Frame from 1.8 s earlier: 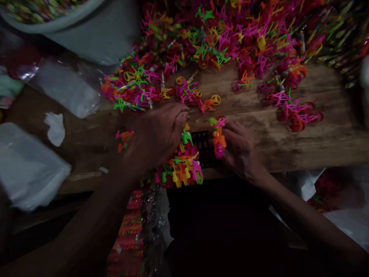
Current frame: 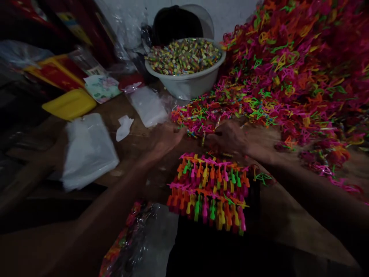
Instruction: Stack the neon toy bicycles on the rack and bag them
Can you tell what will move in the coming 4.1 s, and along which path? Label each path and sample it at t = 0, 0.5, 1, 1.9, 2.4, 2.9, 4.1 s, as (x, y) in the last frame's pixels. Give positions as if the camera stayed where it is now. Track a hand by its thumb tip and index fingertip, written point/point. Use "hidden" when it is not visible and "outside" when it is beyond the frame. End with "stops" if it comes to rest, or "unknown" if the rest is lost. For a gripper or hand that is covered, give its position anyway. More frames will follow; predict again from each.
pink toy bicycle with red wheels: hidden hidden (281, 187) (259, 211) (254, 216) (250, 219) (250, 219)
green toy bicycle with red wheels: hidden (178, 130) (181, 110) (260, 152) (258, 150) (284, 178) (318, 168)
left hand: (187, 128)/(178, 139) (183, 129)/(177, 135) (196, 124)/(190, 119) (266, 161)/(262, 159) (266, 158)/(261, 155) (304, 199)/(289, 200) (351, 213)/(316, 201)

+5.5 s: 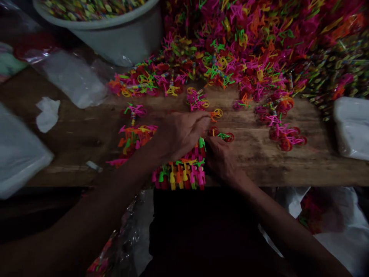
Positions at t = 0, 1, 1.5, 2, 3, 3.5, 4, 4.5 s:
green toy bicycle with orange handlebar: hidden hidden (136, 71) (234, 145) (220, 171) (210, 170) (205, 176) (205, 176)
pink toy bicycle with magenta wheels: (134, 112) (131, 111) (126, 110) (139, 109) (197, 103) (196, 104) (210, 103) (243, 118)
left hand: (207, 120)/(212, 119) (140, 114)/(130, 124) (131, 116)/(128, 122) unknown
right hand: (207, 148)/(201, 147) (155, 90)/(157, 91) (142, 69)/(148, 73) (256, 142)/(255, 144) (214, 171)/(208, 172) (212, 172)/(207, 178) (215, 171)/(208, 167) (235, 125)/(224, 127)

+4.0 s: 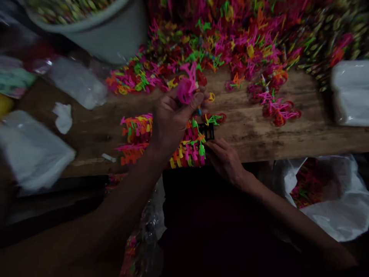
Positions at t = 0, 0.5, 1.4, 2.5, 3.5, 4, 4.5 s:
pink toy bicycle with magenta wheels: (187, 84) (224, 99) (209, 125) hidden (196, 133) stops
left hand: (209, 96)/(206, 93) (220, 113)/(225, 98) (197, 114)/(205, 110) (203, 117)/(206, 114) (194, 126)/(206, 114) stops
right hand: (210, 151)/(203, 148) (218, 105)/(210, 108) (206, 128)/(201, 129) (204, 137)/(198, 135) (197, 151)/(200, 144) (196, 148)/(200, 144) (189, 152)/(201, 142)

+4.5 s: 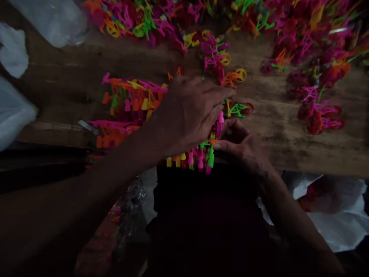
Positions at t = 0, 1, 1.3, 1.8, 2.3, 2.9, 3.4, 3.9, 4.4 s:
green toy bicycle with orange handlebar: (210, 155) (209, 154) (210, 155) (209, 158) (207, 155) (206, 156) (207, 155) (206, 150) (208, 145)
pink toy bicycle with magenta wheels: (220, 123) (220, 123) (220, 123) (217, 123) (215, 122) (213, 121) (216, 120) (215, 121) (210, 120)
left hand: (218, 108)/(235, 94) (204, 142)/(213, 137) (204, 146)/(214, 144) (212, 158)/(213, 141) (210, 151)/(217, 140) (211, 150)/(215, 140) (215, 143)/(215, 142) (210, 142)/(213, 131) (210, 141)/(218, 117)
right hand: (209, 148)/(222, 136) (223, 136)/(223, 133) (221, 136)/(221, 128) (219, 125)/(211, 118) unknown

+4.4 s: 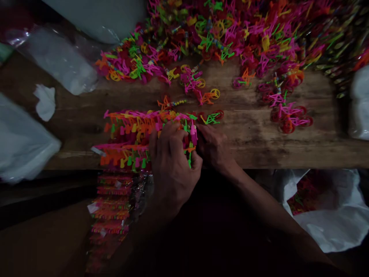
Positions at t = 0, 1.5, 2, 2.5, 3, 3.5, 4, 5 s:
green toy bicycle with orange handlebar: (190, 155) (177, 156) stops
pink toy bicycle with magenta wheels: (193, 133) hidden (178, 132) stops
pink toy bicycle with yellow wheels: (192, 80) (185, 75) (196, 104) (210, 117) (210, 119) (208, 115) (214, 111) (247, 109)
magenta toy bicycle: hidden hidden (192, 99) (205, 107) (204, 111) (198, 107) (204, 108) hidden
left hand: (191, 151)/(191, 132) (170, 115)/(177, 110) (170, 113)/(182, 110) (168, 116)/(183, 113) (170, 114)/(182, 113) (192, 111)/(201, 96) (200, 98)/(205, 101) unknown
right hand: (196, 133)/(190, 134) (200, 72)/(197, 76) (204, 123)/(204, 121) (201, 130)/(199, 132) (198, 132)/(204, 138) (196, 133)/(198, 142) (209, 129)/(212, 139) (243, 114)/(242, 122)

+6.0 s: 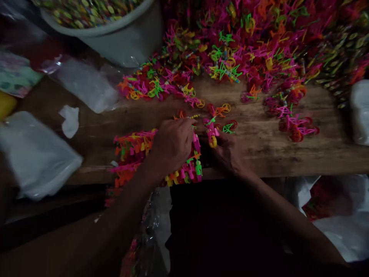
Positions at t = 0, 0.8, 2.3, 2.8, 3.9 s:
pink toy bicycle with yellow wheels: (212, 132) (202, 133) (215, 158) (205, 166) (200, 174)
left hand: (192, 128)/(199, 125) (193, 127)/(197, 120) (194, 127)/(196, 123) (195, 128)/(198, 124) (196, 137)/(197, 130)
right hand: (202, 141)/(200, 141) (202, 136)/(195, 131) (214, 163)/(210, 167) (210, 166)/(201, 167) (205, 128)/(202, 126)

